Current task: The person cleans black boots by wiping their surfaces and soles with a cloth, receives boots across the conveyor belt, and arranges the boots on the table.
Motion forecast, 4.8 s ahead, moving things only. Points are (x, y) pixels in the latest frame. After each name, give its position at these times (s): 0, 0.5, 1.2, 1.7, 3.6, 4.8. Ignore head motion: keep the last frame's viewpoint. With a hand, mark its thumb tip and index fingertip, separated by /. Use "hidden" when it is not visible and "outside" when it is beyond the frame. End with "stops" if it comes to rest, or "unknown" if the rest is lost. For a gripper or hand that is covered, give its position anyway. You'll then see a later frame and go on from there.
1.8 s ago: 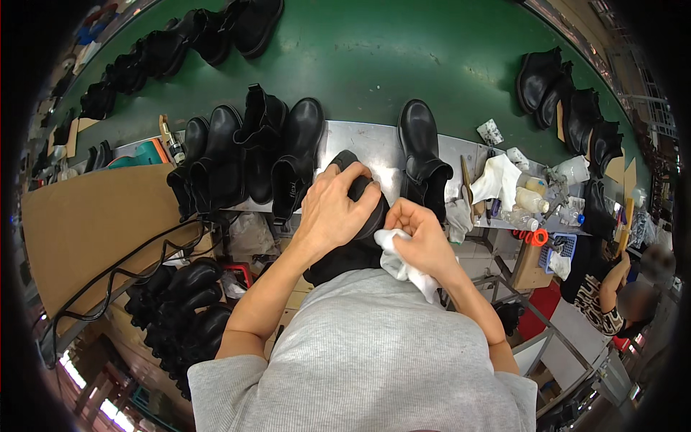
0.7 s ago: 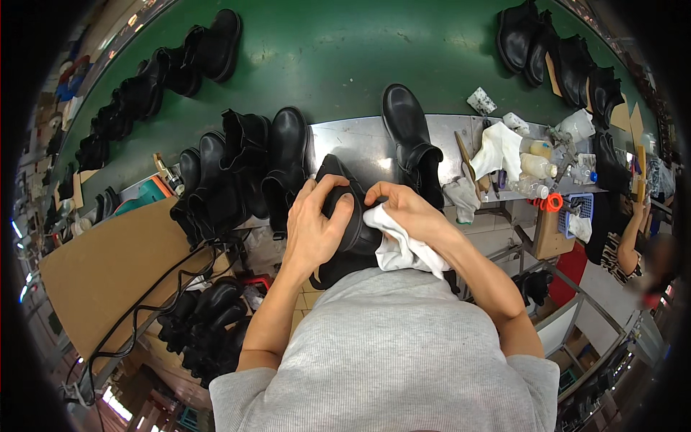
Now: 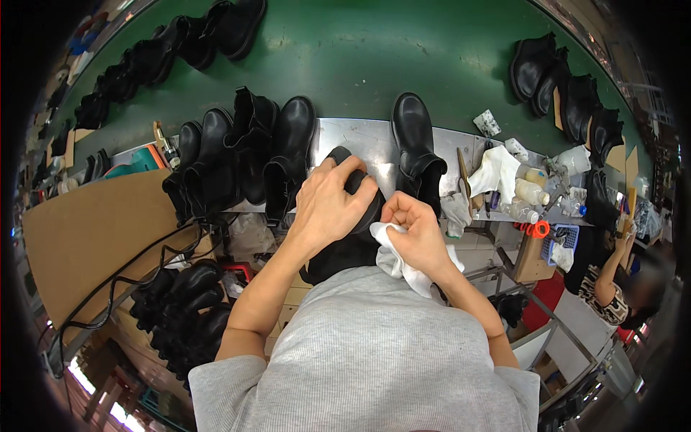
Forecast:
black leather ankle boot: (352, 197) (350, 197) (349, 198) (350, 202) (358, 201) (354, 182)
crumpled white cloth: (406, 261) (391, 269) (415, 269) (433, 270) (427, 257) (443, 236)
right hand: (378, 229)/(385, 223) (389, 234)/(390, 230) (384, 229)/(387, 226) (381, 226)/(386, 224) (387, 217)/(388, 221) (369, 208)/(373, 207)

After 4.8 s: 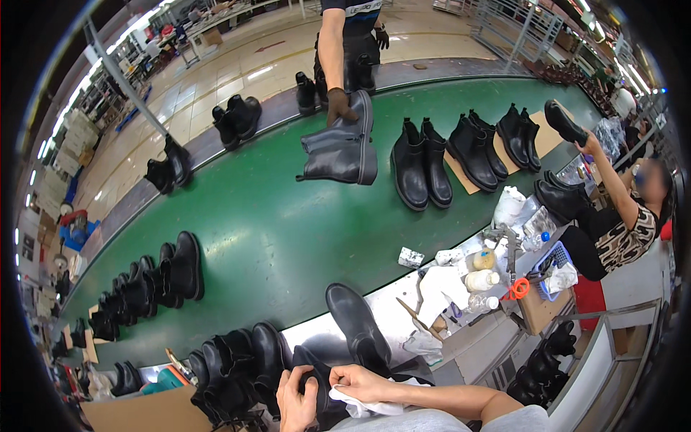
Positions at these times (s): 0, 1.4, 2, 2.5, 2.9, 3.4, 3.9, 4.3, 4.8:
black leather ankle boot: (311, 380) (329, 375) (328, 375) (332, 367) stops
crumpled white cloth: (367, 403) (401, 319) stops
folded white cloth: (443, 292) (443, 292) (429, 299) (442, 362) (442, 343) (496, 297) (507, 314) (489, 282) (398, 153)
small bottle of cream-colored liquid: (482, 281) (482, 281) (482, 281) (482, 281) (482, 281) (484, 278) (502, 280) (475, 270) (474, 271)
black zippered ankle boot: hidden hidden hidden hidden hidden hidden hidden (362, 156) (368, 168)
left hand: (314, 383)/(312, 372) (300, 378)/(300, 372) (309, 362)/(296, 372) (419, 371)/(432, 312) (452, 339)/(458, 331) (408, 284)/(407, 283) (360, 216)/(342, 208) (366, 169)/(370, 170) (371, 183)/(377, 182)
right hand: (331, 391)/(335, 389) (422, 298)/(422, 282) (434, 280)/(432, 270) (442, 354)/(454, 352) (463, 315)/(463, 305) (488, 284)/(499, 275) (517, 280)/(507, 282) (482, 279)/(493, 272) (407, 164)/(398, 156)

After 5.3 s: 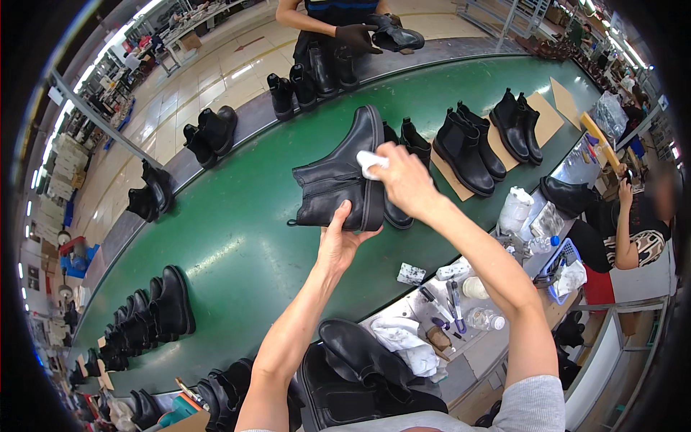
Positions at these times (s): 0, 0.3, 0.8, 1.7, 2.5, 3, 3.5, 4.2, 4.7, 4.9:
black leather ankle boot: (337, 395) (337, 395) (337, 395) (337, 395) (337, 395) (337, 395) (337, 395) (340, 385) (265, 311) (268, 314)
black leather ankle boot: (364, 352) (364, 352) (364, 352) (364, 352) (364, 352) (364, 352) (364, 352) (361, 339) (294, 288) (297, 292)
folded white cloth: (371, 163) (399, 106) (403, 176) (372, 182) (284, 146) (393, 122) (460, 297) (437, 300) stops
black zippered ankle boot: (343, 181) (331, 169) (286, 152) (291, 197) hidden hidden hidden hidden hidden hidden
black zippered ankle boot: hidden hidden hidden (262, 136) (267, 151) (214, 165) (209, 222) hidden hidden hidden
left hand: (346, 204)/(355, 197) (333, 189)/(344, 185) (299, 166)/(286, 168) (246, 157)/(270, 146) (251, 174)/(272, 165) (201, 180)/(217, 171) (236, 244)/(233, 248) (331, 392)/(318, 383) (251, 334)/(285, 325) (254, 338)/(285, 328)
right hand: (388, 174)/(375, 166) (408, 123)/(400, 111) (397, 178)/(393, 159) (358, 174)/(351, 167) (294, 155)/(275, 150) (382, 134)/(384, 113) (450, 313)/(460, 289) (374, 337)/(382, 324) (320, 295)/(327, 299) (323, 304)/(323, 307)

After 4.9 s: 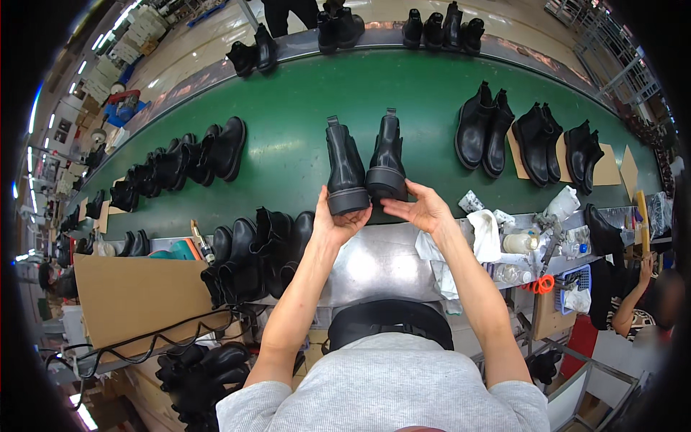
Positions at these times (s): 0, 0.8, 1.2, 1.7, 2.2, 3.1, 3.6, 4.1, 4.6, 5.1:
black leather ankle boot: (345, 173) (356, 219) (358, 256) (356, 254) (349, 251) (352, 216) (360, 205) (366, 197) (366, 198) (385, 189)
black leather ankle boot: (387, 162) (403, 219) (389, 247) (427, 245) (415, 244) (408, 278) stops
folded white cloth: (485, 235) (485, 235) (485, 235) (485, 235) (485, 235) (476, 242) (401, 250) (413, 242) (397, 240) (529, 255)
left hand: (321, 189)/(355, 192) (333, 225)/(358, 224) (377, 244)/(333, 216) (352, 224)/(361, 218) (348, 227)/(338, 215) (324, 225)/(348, 225) (336, 217)/(338, 216) (339, 206)/(344, 209) (341, 211)/(339, 212) (332, 194)/(352, 197)
right hand: (404, 181)/(396, 190) (428, 242)/(419, 214) (377, 237)/(403, 210) (424, 212)/(412, 207) (403, 225)/(419, 203) (485, 231)/(487, 227) (388, 231)/(391, 209) (390, 228)/(392, 211) (394, 224)/(399, 209) (534, 247)/(531, 241)

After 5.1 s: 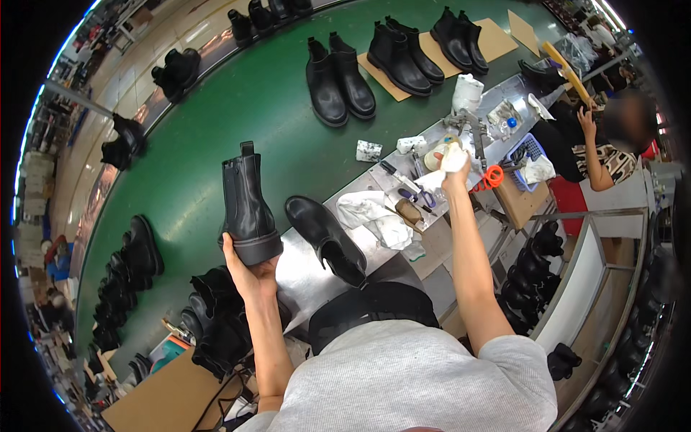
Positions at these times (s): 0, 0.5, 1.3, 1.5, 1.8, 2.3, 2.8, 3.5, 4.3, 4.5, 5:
black leather ankle boot: (249, 207) (250, 210) (258, 205) (242, 208) (255, 202) (239, 205) (226, 186) (247, 257) (286, 260) (248, 254) (158, 231)
black leather ankle boot: (326, 240) (326, 240) (326, 240) (326, 240) (326, 240) (326, 240) (326, 240) (326, 240) (341, 205) (316, 183) (208, 201)
folded white cloth: (453, 159) (416, 212) (326, 234) (312, 230) (305, 226) (315, 234) (254, 217) (387, 188) stops
left hand: (221, 238)/(242, 226) (227, 239)/(246, 226) (236, 235)/(232, 243) (235, 237)/(209, 254) (233, 234)/(232, 234) (223, 236)/(213, 238) (218, 225)/(235, 210) (252, 279)/(263, 260) (269, 290)/(267, 273) (225, 284)/(217, 265) (144, 242)/(141, 232)
right hand: (453, 150)/(447, 146) (421, 214)/(421, 188) (292, 225)/(292, 205) (284, 225)/(288, 201) (284, 221)/(289, 199) (275, 231)/(273, 206) (255, 209)/(251, 198) (354, 254)/(338, 217) (352, 220)/(340, 207) (337, 184)/(323, 171) (226, 179)/(218, 174)

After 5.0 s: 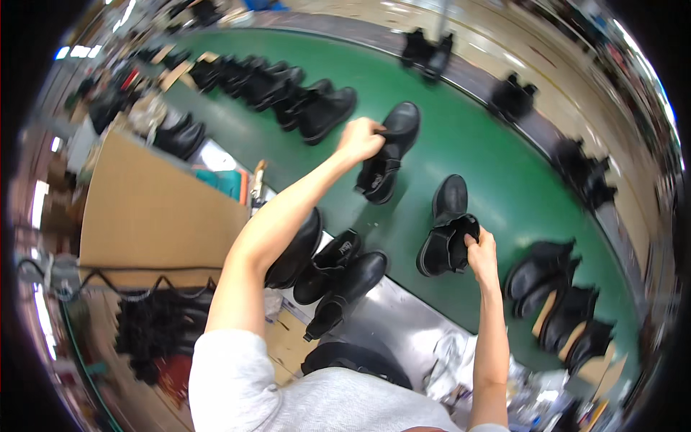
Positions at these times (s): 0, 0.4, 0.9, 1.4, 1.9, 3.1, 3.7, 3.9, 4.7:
black leather ankle boot: (389, 151) (360, 149) (361, 142) (361, 142) (361, 142) (361, 142) hidden hidden hidden
black leather ankle boot: (448, 227) (390, 158) (388, 150) (388, 150) (388, 150) (388, 150) hidden hidden hidden
bunch of black ankle boots: hidden hidden (155, 320) (155, 320) (160, 312) hidden (148, 294) (240, 337) (576, 430)
bunch of black ankle boots: hidden hidden (165, 265) (165, 265) (167, 264) (112, 293) outside outside outside
left hand: (378, 141)/(384, 131) (392, 155)/(372, 132) (240, 356)/(227, 345) (149, 345)/(143, 342) (157, 308)/(161, 315) (120, 284)/(120, 277) (170, 316)/(168, 286) (231, 374)/(231, 337) (578, 426)/(576, 423)
right hand: (469, 236)/(468, 221) (398, 181)/(406, 164) (309, 315)/(300, 290) (149, 295)/(152, 277) (165, 288)/(172, 263) (115, 296)/(117, 290) outside outside outside

